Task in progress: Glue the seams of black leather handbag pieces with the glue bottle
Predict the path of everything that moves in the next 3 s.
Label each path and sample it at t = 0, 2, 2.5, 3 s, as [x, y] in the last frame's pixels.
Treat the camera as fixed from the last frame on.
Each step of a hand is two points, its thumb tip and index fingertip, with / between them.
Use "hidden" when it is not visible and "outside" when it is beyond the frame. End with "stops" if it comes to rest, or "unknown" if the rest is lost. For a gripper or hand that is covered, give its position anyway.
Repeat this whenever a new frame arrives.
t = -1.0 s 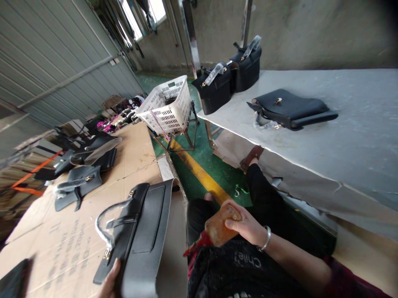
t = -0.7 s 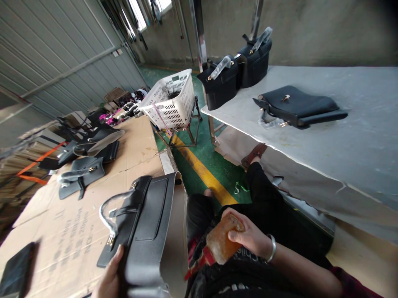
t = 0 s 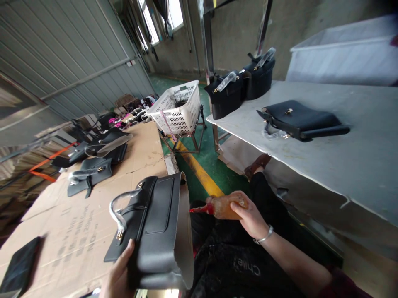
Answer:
amber glue bottle with red nozzle: [225, 207] [230, 223] [193, 213] [193, 216]
right hand: [230, 202]/[231, 198] [236, 213]/[222, 214] [201, 204]/[192, 200] [203, 208]/[192, 207]

